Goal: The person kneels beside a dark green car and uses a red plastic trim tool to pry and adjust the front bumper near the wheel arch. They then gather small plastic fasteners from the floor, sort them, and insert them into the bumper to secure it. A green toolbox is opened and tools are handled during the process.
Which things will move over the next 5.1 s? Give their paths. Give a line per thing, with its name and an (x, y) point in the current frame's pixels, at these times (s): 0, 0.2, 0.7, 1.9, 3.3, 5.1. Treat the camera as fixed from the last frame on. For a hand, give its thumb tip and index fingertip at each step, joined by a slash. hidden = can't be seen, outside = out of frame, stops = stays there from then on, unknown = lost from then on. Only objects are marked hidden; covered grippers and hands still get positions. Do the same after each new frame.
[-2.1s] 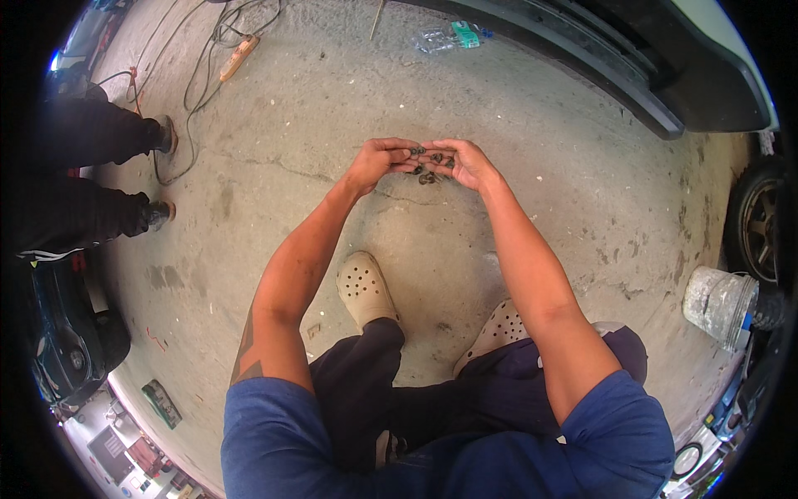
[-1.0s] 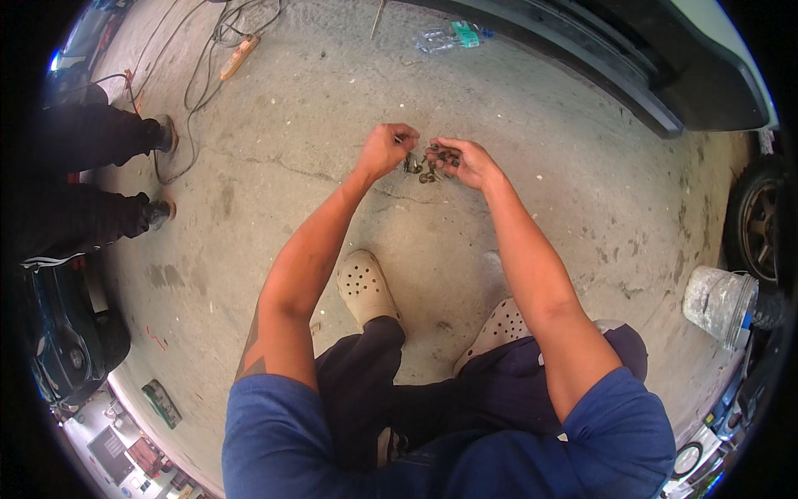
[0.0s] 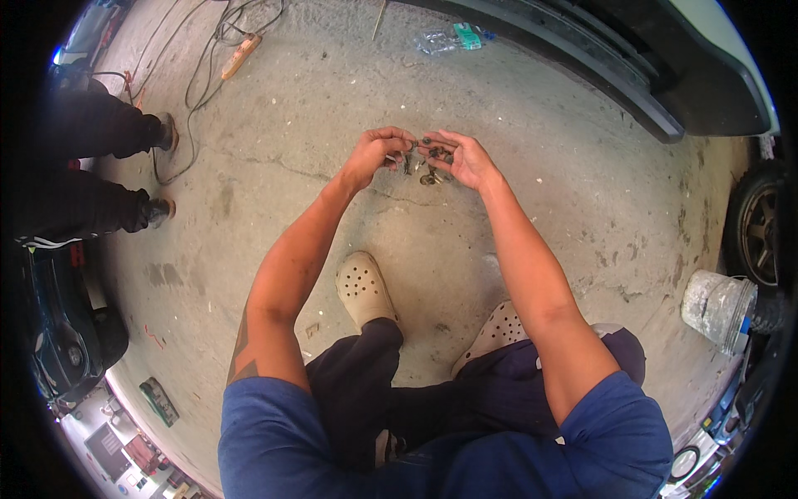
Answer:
handful of small dark fasteners: (440, 153) (437, 154) (468, 157) hidden hidden (469, 170)
left hand: (406, 145)/(413, 143) (417, 146)/(422, 145) (421, 162)/(426, 154) (419, 179)/(428, 175) (398, 175)/(401, 166) (379, 150)/(386, 151)
right hand: (442, 129)/(426, 136) (438, 131)/(423, 137) (460, 136)/(455, 147) (445, 182)/(446, 176) (441, 161)/(445, 161) (460, 151)/(462, 167)

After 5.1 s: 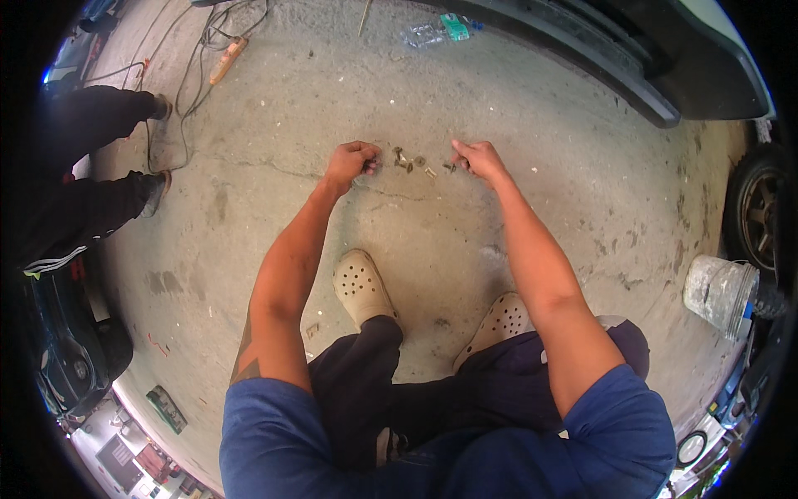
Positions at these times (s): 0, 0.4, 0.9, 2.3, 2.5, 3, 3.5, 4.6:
left hand: (371, 147)/(377, 148) (398, 153)/(403, 149) (360, 171)/(376, 163) unknown
right hand: (452, 144)/(455, 160) (442, 158)/(448, 172) (454, 142)/(446, 169) unknown

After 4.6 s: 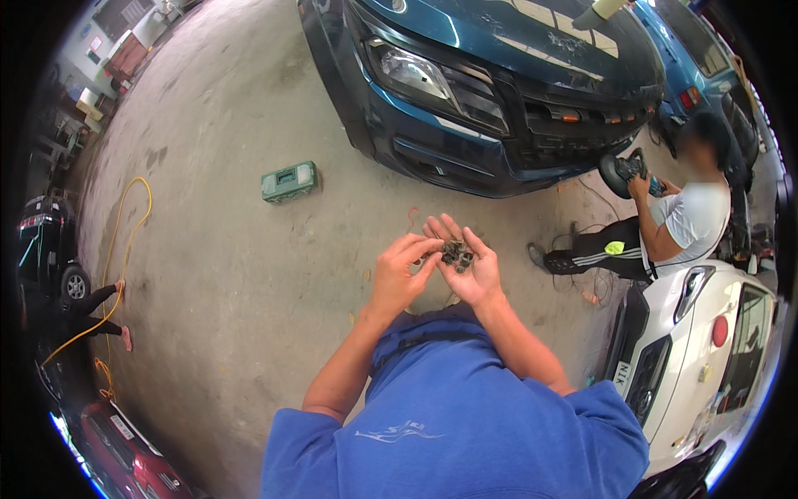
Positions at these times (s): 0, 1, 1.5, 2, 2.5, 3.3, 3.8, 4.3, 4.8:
single small dark screw fastener: hidden hidden hidden hidden hidden hidden hidden (455, 238) (429, 228)
left hand: (437, 257)/(441, 242) (440, 251)/(444, 239) (442, 246)/(444, 232) (450, 250)/(453, 236) (457, 252)/(461, 239) (458, 247)/(457, 245) (464, 248)/(467, 238) (451, 239)/(454, 239) (416, 227)/(422, 229)
right hand: (469, 229)/(443, 216) (471, 224)/(442, 214) (476, 224)/(448, 217) (480, 226)/(452, 219) (482, 227)/(453, 221) (477, 231)/(442, 234) (490, 222)/(451, 223) (485, 221)/(448, 222) (480, 223)/(446, 220)

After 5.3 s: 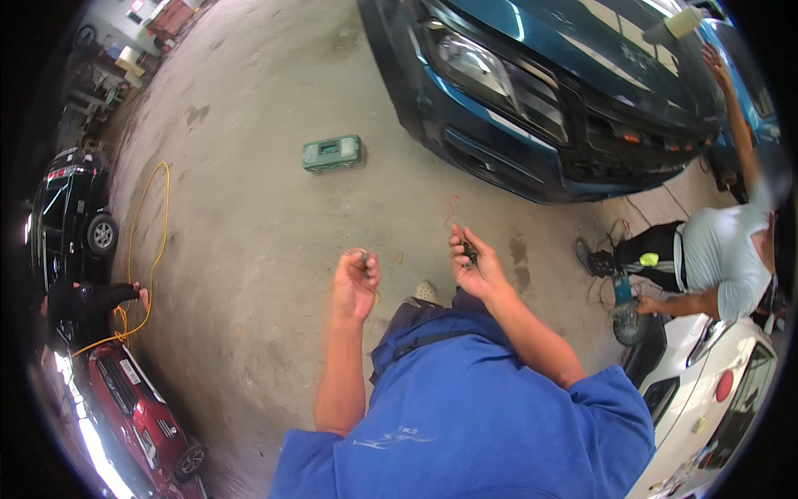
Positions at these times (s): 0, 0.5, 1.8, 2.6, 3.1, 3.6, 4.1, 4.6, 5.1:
handful of small dark fasteners: (469, 252) (402, 201) hidden hidden (398, 158) (407, 173) (421, 166) hidden hidden
green plastic toolbox: (332, 153) (332, 153) (333, 168) (351, 124) stops
single small dark screw fastener: (364, 256) hidden hidden hidden hidden hidden (418, 150) hidden hidden
left hand: (357, 254)/(361, 257) (356, 178)/(364, 171) (305, 191)/(299, 184) (324, 158)/(320, 160) (389, 153)/(389, 155) (403, 167)/(407, 168) (416, 155)/(420, 153) (428, 139)/(442, 138) (428, 149)/(438, 150)
right hand: (468, 229)/(452, 227) (399, 180)/(387, 182) (359, 178)/(356, 185) (381, 139)/(379, 141) (408, 154)/(405, 150) (417, 172)/(416, 168) (430, 161)/(427, 160) (414, 141)/(412, 152) (417, 146)/(413, 153)

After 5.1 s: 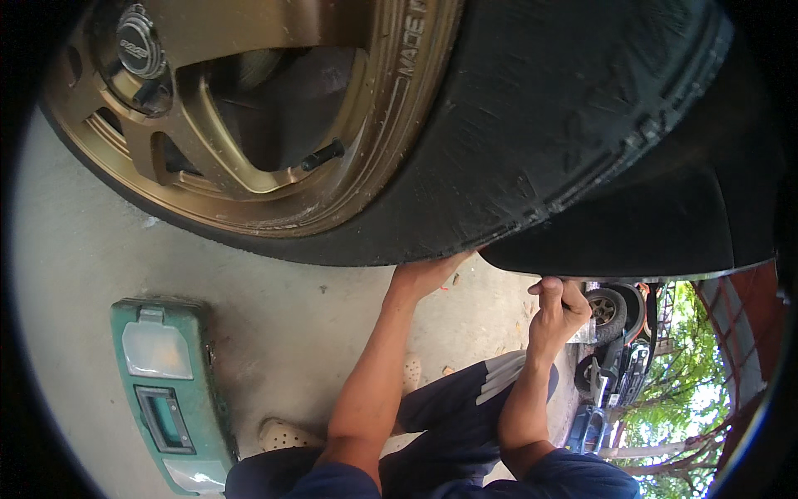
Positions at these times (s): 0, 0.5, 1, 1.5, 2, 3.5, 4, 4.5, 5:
single small dark screw fastener: hidden hidden hidden (633, 183) hidden (680, 200) (683, 208) (661, 188) (659, 180)
left hand: (472, 244)/(458, 224) (456, 257)/(456, 239) (499, 238)/(493, 218) (633, 196)/(632, 168) (482, 229)/(473, 216) (666, 208)/(672, 189) (669, 210)/(680, 193) (650, 194)/(660, 176) (656, 186)/(654, 165)
right hand: (547, 273)/(533, 290) (555, 276)/(539, 296) (538, 278)/(527, 282) (530, 271)/(523, 274) (535, 274)/(526, 277) (533, 268)/(531, 291) (530, 271)/(523, 276) (591, 258)/(567, 277) (656, 246)/(635, 262)

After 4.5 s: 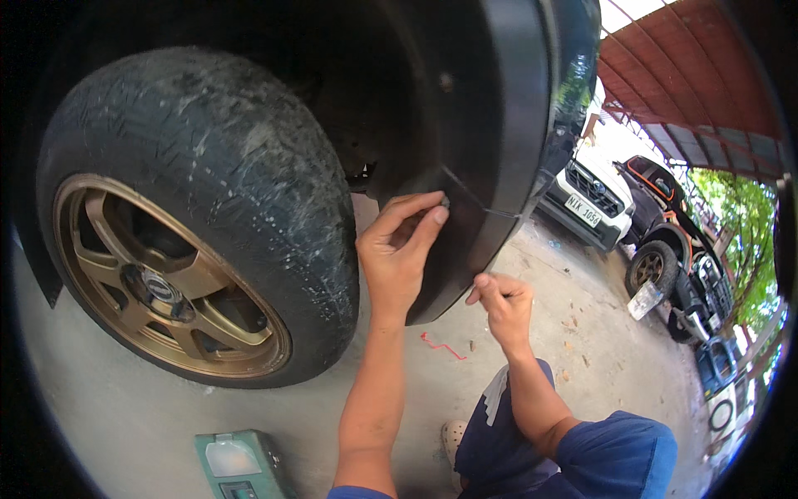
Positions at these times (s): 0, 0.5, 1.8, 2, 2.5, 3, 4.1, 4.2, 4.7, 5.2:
left hand: (439, 214)/(436, 196) (438, 206)/(431, 193) (442, 200)/(438, 198) (443, 203)/(438, 196) (444, 202)/(439, 197) (444, 193)/(429, 207) (434, 206)/(431, 204) (428, 211)/(431, 206) (434, 209)/(424, 212) (433, 203)/(427, 211)
right hand: (473, 276)/(471, 300) (488, 234)/(493, 256) (498, 230)/(501, 262) (502, 228)/(501, 260) (504, 228)/(502, 258) (503, 227)/(503, 261) (497, 228)/(499, 259) (497, 229)/(499, 259) (490, 236)/(494, 261) (489, 234)/(491, 262)

